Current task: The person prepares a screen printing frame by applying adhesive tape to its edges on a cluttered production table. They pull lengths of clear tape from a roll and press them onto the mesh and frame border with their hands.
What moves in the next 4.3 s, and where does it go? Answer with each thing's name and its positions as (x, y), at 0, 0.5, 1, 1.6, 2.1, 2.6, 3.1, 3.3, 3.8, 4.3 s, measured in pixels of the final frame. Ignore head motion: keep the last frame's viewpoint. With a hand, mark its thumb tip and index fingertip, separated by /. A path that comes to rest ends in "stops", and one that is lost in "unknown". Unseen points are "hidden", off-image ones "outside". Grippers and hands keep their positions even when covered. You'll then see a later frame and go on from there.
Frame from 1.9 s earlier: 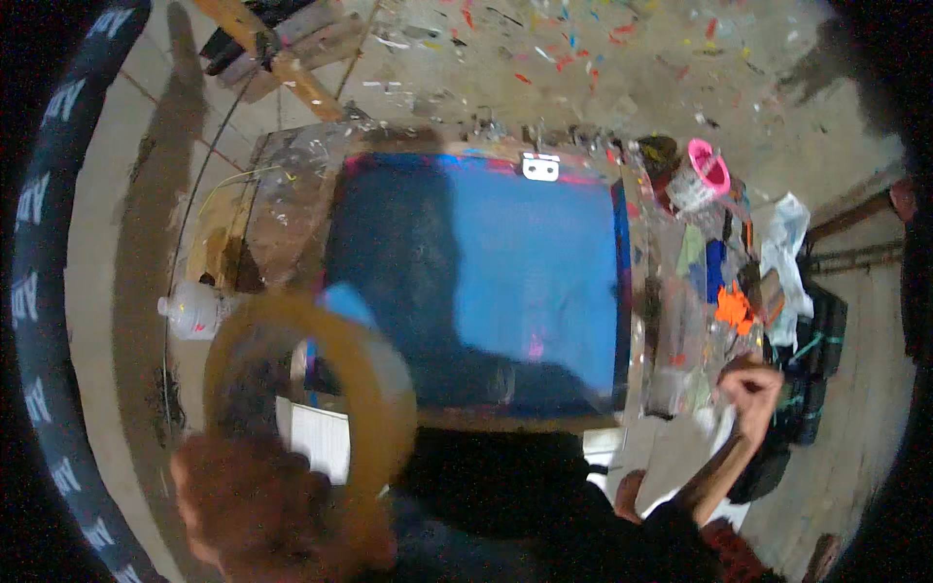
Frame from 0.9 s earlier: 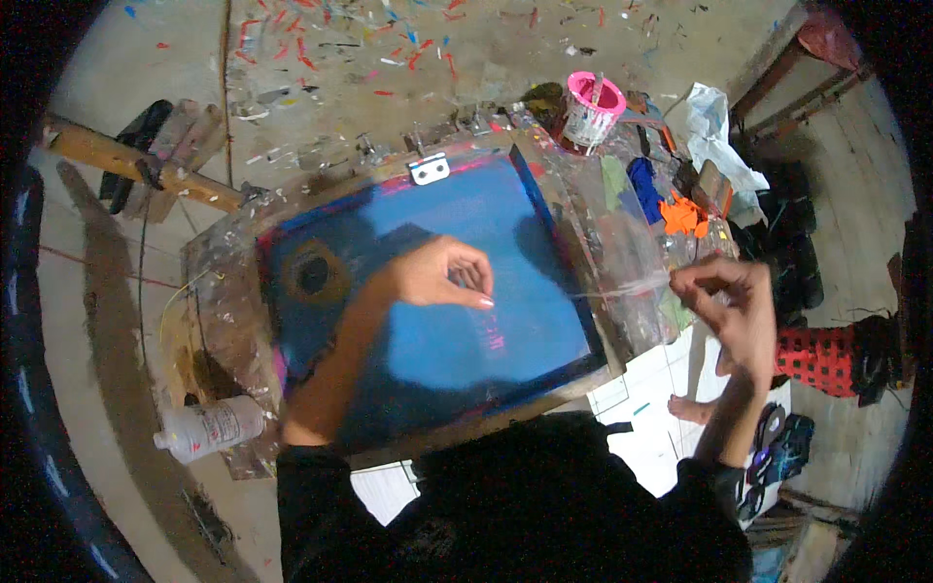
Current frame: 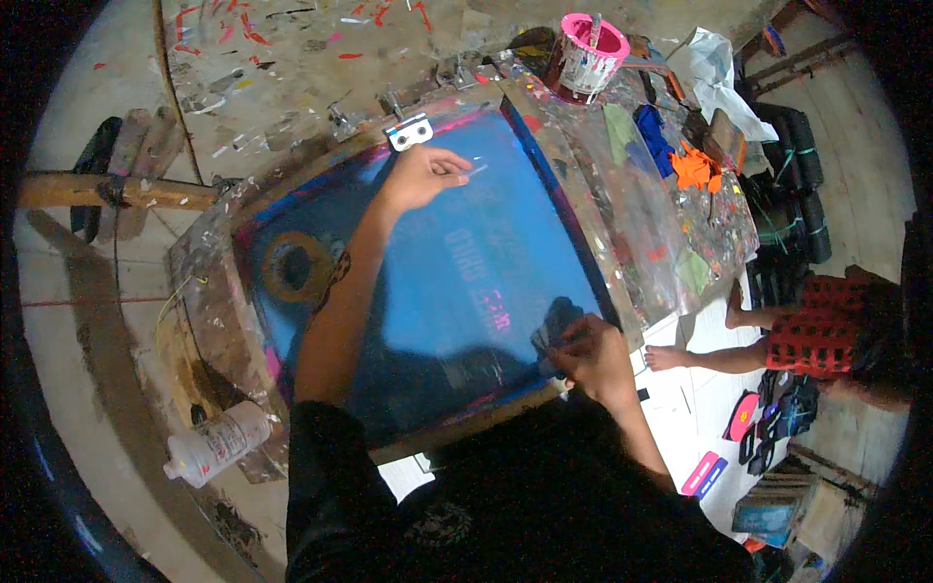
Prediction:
roll of clear tape: (294, 267) (294, 267) (294, 267) (294, 267) (294, 267) (294, 267) (307, 273) (333, 376) (256, 515) outside
strip of clear tape: (513, 255) (511, 259) (511, 260) (505, 247) (517, 278) (503, 260) hidden hidden hidden hidden
left hand: (464, 182)/(467, 169) (463, 184)/(461, 158) (466, 187)/(461, 160) (474, 173)/(464, 154) (504, 185)/(480, 153) (484, 191)/(464, 159) (333, 298)/(318, 284) (339, 387)/(324, 369) (323, 544)/(294, 541) outside
right hand: (556, 351)/(570, 336) (551, 351)/(576, 326) (549, 352)/(574, 321) (550, 343)/(570, 314) (523, 367)/(544, 354) (515, 316)/(537, 302) (341, 236)/(332, 226) (360, 285)/(359, 282) (671, 117)/(680, 120) (788, 289)/(790, 287)

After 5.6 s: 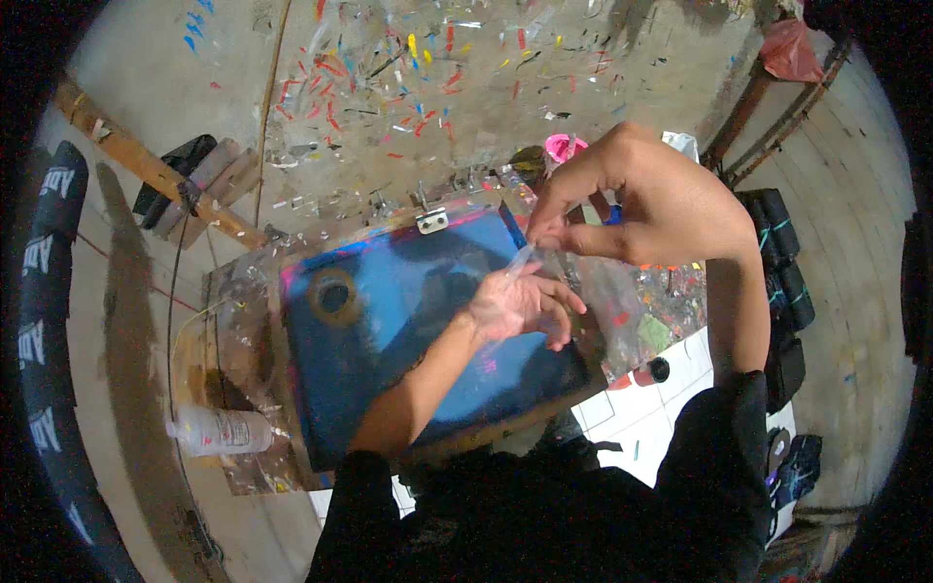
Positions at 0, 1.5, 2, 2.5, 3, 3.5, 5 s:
strip of clear tape: (522, 258) (547, 323) (578, 378) (543, 331) (517, 321) (512, 316) (514, 326)
left hand: (528, 254)/(579, 308) (460, 285)/(456, 286) (464, 225)/(464, 218) (501, 257)/(507, 238) (490, 253)/(489, 248) (481, 260)/(482, 250) (503, 269)/(494, 251)
right hand: (574, 240)/(552, 230) (633, 369)/(634, 356) (620, 392)/(613, 385) (589, 400)/(585, 391) (553, 386)/(551, 382) (544, 387)/(564, 369) (531, 392)/(538, 380)

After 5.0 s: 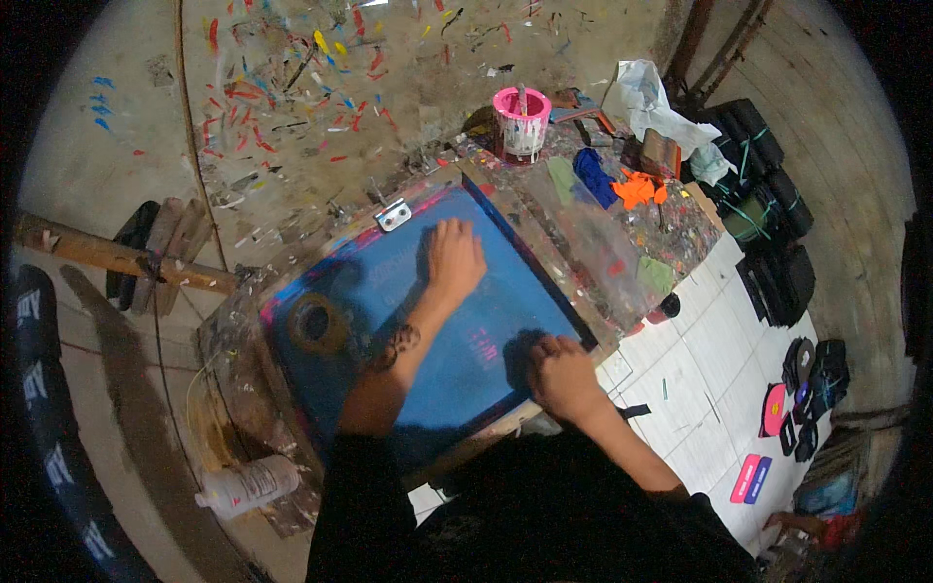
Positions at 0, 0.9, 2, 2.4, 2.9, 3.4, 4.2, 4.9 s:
roll of clear tape: (316, 324) (316, 324) (316, 324) (316, 324) (412, 455) (366, 543) (317, 368) (336, 366)
strip of clear tape: hidden hidden hidden hidden hidden (642, 516) (565, 357) (527, 389)
left hand: (479, 245)/(464, 228) (447, 235)/(438, 217) (542, 394)/(548, 356) (353, 354)/(324, 335) (416, 465)/(395, 442) outside (358, 364)/(352, 358) (509, 436)/(501, 411)
right hand: (538, 368)/(543, 354) (498, 363)/(508, 355) (638, 62)/(634, 43) (371, 294)/(343, 266) (487, 364)/(487, 367) (762, 346)/(774, 341) (614, 333)/(604, 329) (560, 350)/(557, 345)

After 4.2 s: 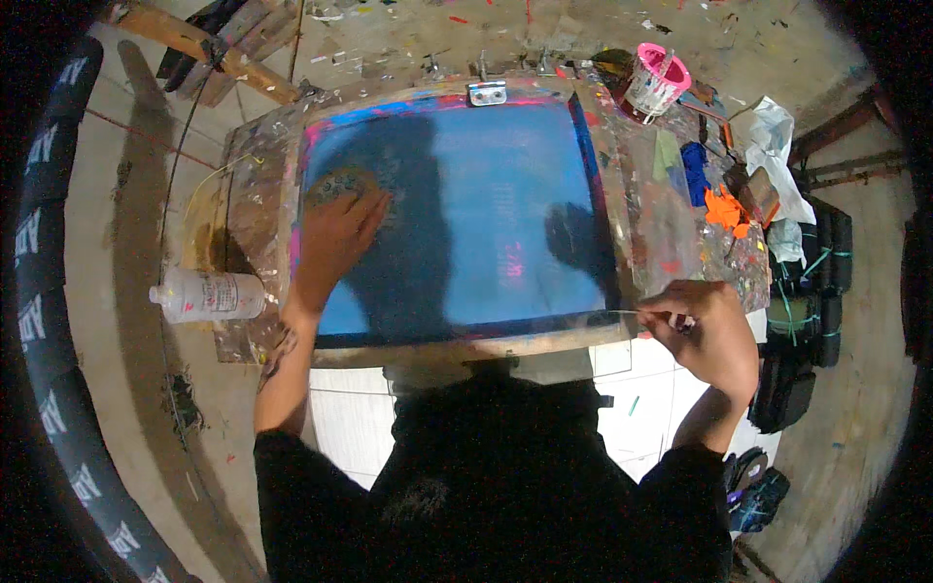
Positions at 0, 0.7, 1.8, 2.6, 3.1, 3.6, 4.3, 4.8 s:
roll of clear tape: (341, 198) (360, 208) (360, 208) (360, 208) (360, 208) (360, 208) (360, 208) (371, 227)
strip of clear tape: (595, 316) (542, 325) (520, 333) (514, 331) (510, 324) (519, 334) (516, 331) hidden
left hand: (385, 213)/(382, 204) (496, 363)/(502, 333) (451, 323)/(447, 321) (459, 321)/(445, 319) (447, 329)/(425, 304) (506, 363)/(501, 328) (495, 356)/(484, 332) (382, 259)/(371, 234)
right hand: (651, 323)/(645, 313) (594, 306)/(593, 299) (589, 314)/(591, 308) (578, 315)/(584, 313) (579, 313)/(589, 291) (530, 361)/(539, 318) (529, 344)/(531, 302) (431, 210)/(429, 200)

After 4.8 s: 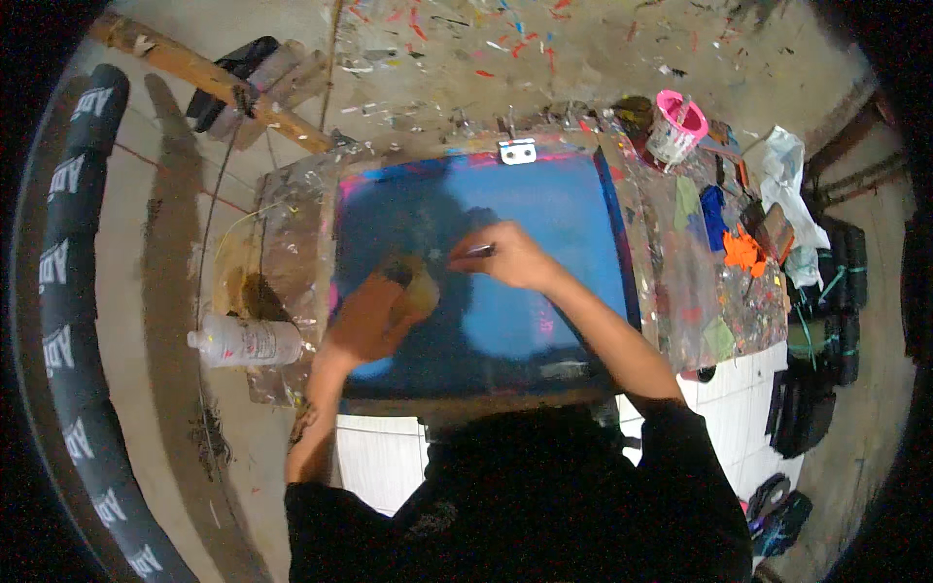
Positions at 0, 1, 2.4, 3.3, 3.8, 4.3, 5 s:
roll of clear tape: (407, 287) (334, 509) (384, 219) stops
strip of clear tape: hidden (638, 546) (546, 225) (531, 218) (532, 220) (534, 210) (528, 226)
left hand: (418, 317)/(407, 293) outside (486, 243)/(483, 238) (479, 234)/(462, 220) (478, 237)/(461, 220) (479, 228)/(456, 209) (527, 249)/(519, 215)
right hand: (464, 270)/(462, 260) (739, 390)/(739, 390) (596, 215)/(584, 206) (587, 224)/(583, 215) (585, 224)/(585, 219) (585, 215)/(589, 208) (545, 251)/(548, 218)

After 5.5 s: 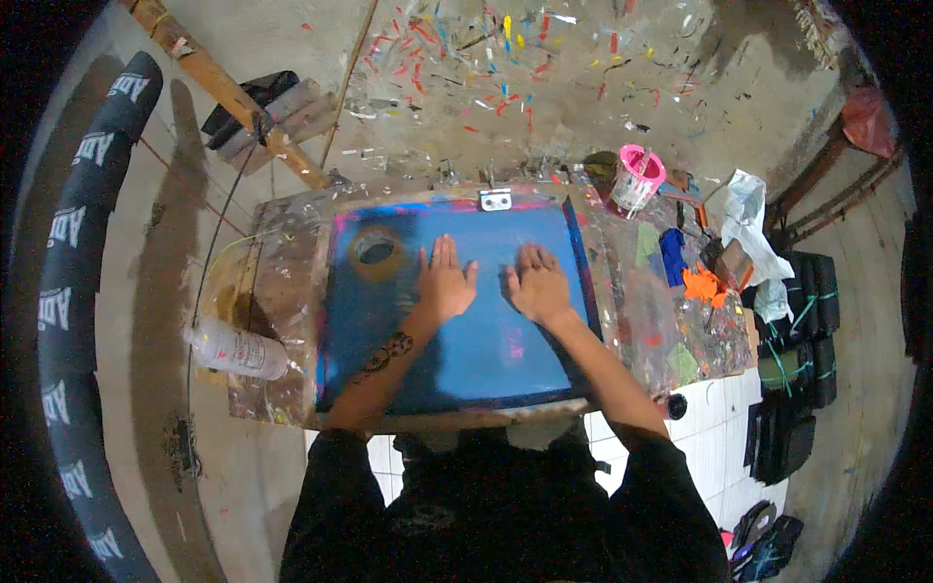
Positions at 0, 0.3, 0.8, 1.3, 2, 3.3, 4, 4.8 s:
roll of clear tape: (376, 254) (376, 254) (398, 271) (382, 349) (296, 445) (362, 264) stops
left hand: (470, 266)/(449, 240) (434, 280)/(419, 247) (411, 298)/(397, 281) (411, 372)/(402, 334) (381, 531)/(389, 515) (459, 259)/(453, 257) (450, 257)/(441, 256) (458, 256)/(457, 230)
right hand: (514, 269)/(529, 245) (492, 255)/(494, 230) (445, 267)/(440, 264) (648, 350)/(650, 348) (636, 356)/(639, 356) (554, 245)/(546, 239) stops

